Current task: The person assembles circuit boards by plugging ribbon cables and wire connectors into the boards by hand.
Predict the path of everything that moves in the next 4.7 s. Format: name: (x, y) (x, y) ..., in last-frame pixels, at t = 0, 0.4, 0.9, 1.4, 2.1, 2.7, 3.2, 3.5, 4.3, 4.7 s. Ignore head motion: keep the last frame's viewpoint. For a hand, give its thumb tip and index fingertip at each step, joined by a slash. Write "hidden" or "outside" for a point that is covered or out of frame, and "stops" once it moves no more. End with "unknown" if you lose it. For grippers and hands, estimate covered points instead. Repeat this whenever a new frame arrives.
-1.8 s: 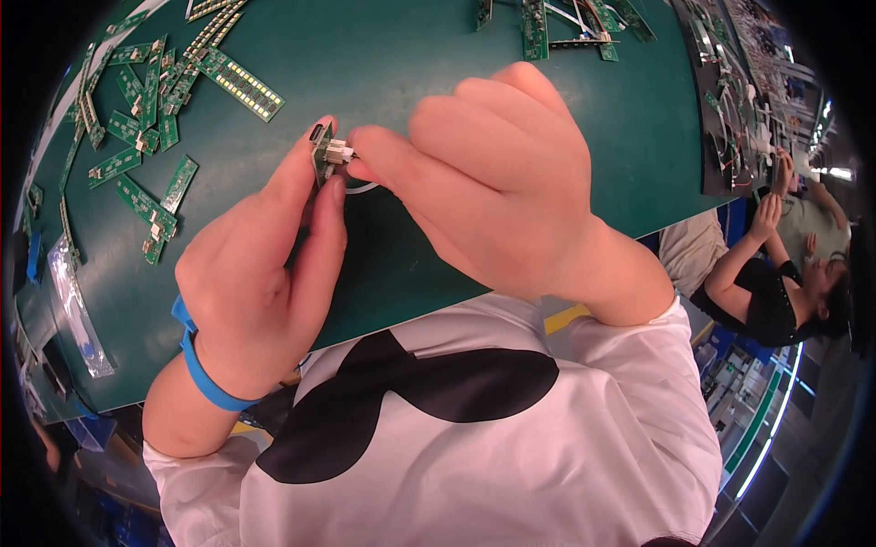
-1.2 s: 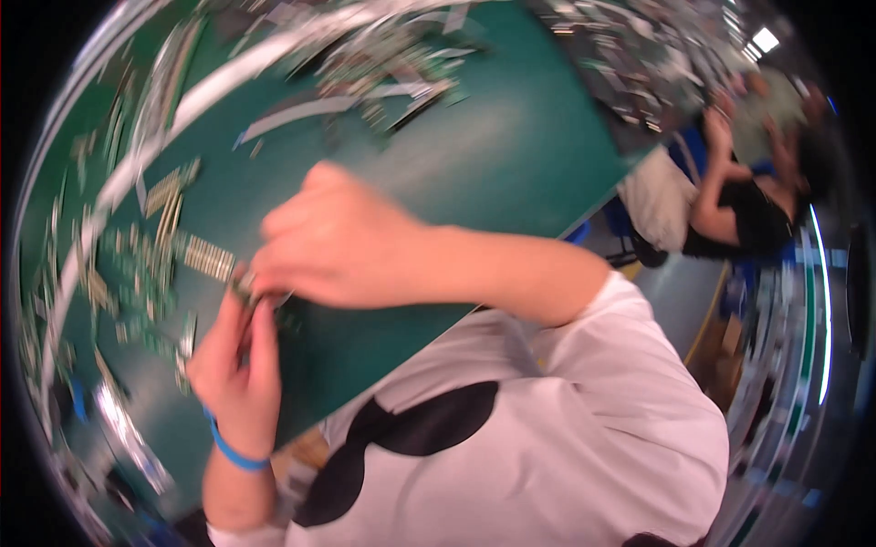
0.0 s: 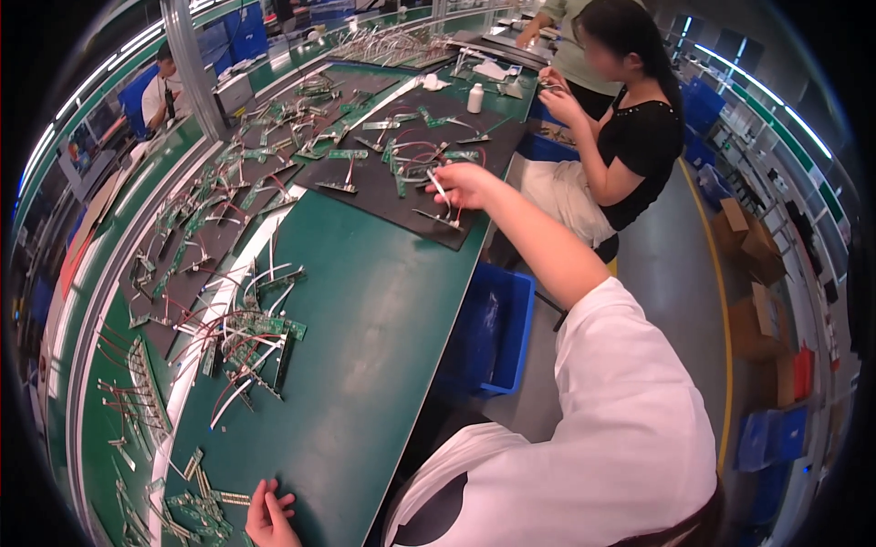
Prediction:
circuit board assembly with ribbon cable and wires: (441, 215) (439, 180) (428, 190) stops
narrow green LED circuit board with sockets: (230, 498) (230, 498) (230, 498) (230, 498) (234, 497) (259, 482) (268, 473) (277, 482) (260, 475) (259, 476)
green circuit board with white ribbon cable and red-black wire: (260, 394) (260, 394) (260, 394) (260, 394) (260, 394) (260, 394) (260, 394) (260, 394) (260, 394) (277, 423)
left hand: (269, 494)/(262, 479) (267, 492)/(263, 479) (266, 489)/(266, 478) (271, 514)/(268, 503) (230, 518)/(222, 499) (243, 498)/(256, 487) (285, 515)/(264, 508) (292, 515)/(277, 509) (261, 504)/(249, 493) (260, 498)/(249, 487)
right hand: (436, 169)/(435, 181) (441, 141)/(439, 149) (400, 148)/(421, 134) unknown

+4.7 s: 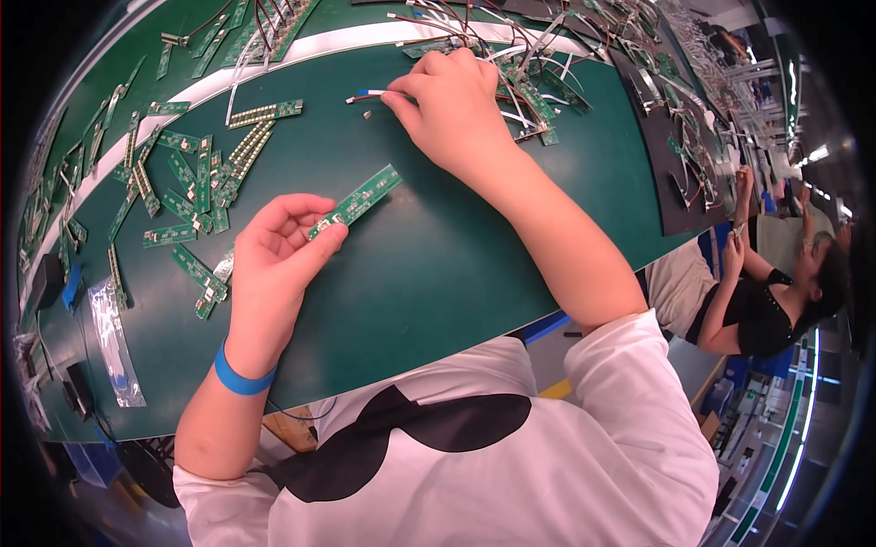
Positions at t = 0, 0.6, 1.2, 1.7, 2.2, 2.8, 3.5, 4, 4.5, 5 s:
narrow green LED circuit board with sockets: (355, 202) (378, 248) (380, 243) (384, 248) (383, 251) (386, 244) (387, 251) (377, 252) (357, 246) (356, 250)
green circuit board with white ribbon cable and red-black wire: (468, 178) (440, 245) (445, 244) (452, 241) (451, 242) (453, 237) hidden hidden (419, 262) (437, 259)
left hand: (338, 230)/(333, 204) (356, 261)/(359, 224) (344, 248)/(351, 222) (349, 252)/(355, 225) (353, 254)/(359, 225) (348, 254)/(357, 225) (355, 257)/(361, 226) (351, 257)/(355, 237) (353, 266)/(352, 209) (344, 267)/(344, 216)
right hand: (391, 109)/(401, 96) (423, 240)/(415, 227) (420, 237)/(422, 232) (415, 242)/(425, 241) (412, 246)/(422, 244) (403, 241)/(413, 226) (401, 251)/(414, 246) (387, 254)/(398, 248) (385, 226)/(393, 235) (440, 331)/(419, 286)

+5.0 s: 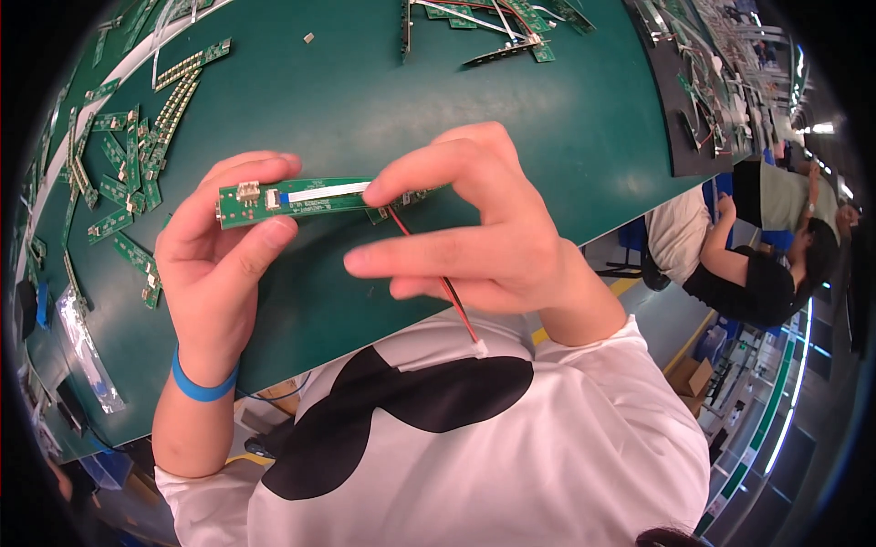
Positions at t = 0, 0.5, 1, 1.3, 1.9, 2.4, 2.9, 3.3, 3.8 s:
narrow green LED circuit board with sockets: (301, 198) (268, 192) (263, 186) (333, 144) (261, 283) (220, 187) (258, 127) (285, 142) (261, 119)
green circuit board with white ribbon cable and red-black wire: (400, 201) (412, 216) (390, 160) (390, 167) (380, 199) (380, 199) (380, 199) (380, 199) (434, 182)
left hand: (278, 226)/(273, 158) (248, 208)/(246, 137) (248, 197)/(271, 116) (322, 167)/(351, 83) (285, 301)/(271, 244) (228, 199)/(218, 131) (260, 129)/(266, 78) (284, 156)/(291, 105) (269, 143)/(279, 97)
right hand: (409, 301)/(376, 240) (450, 179)/(345, 124) (386, 187)/(349, 168) (367, 211)/(350, 195) (347, 131)/(360, 109) (296, 114)/(332, 112) (343, 260)/(314, 212) (307, 287)/(288, 241) (299, 254)/(292, 250)

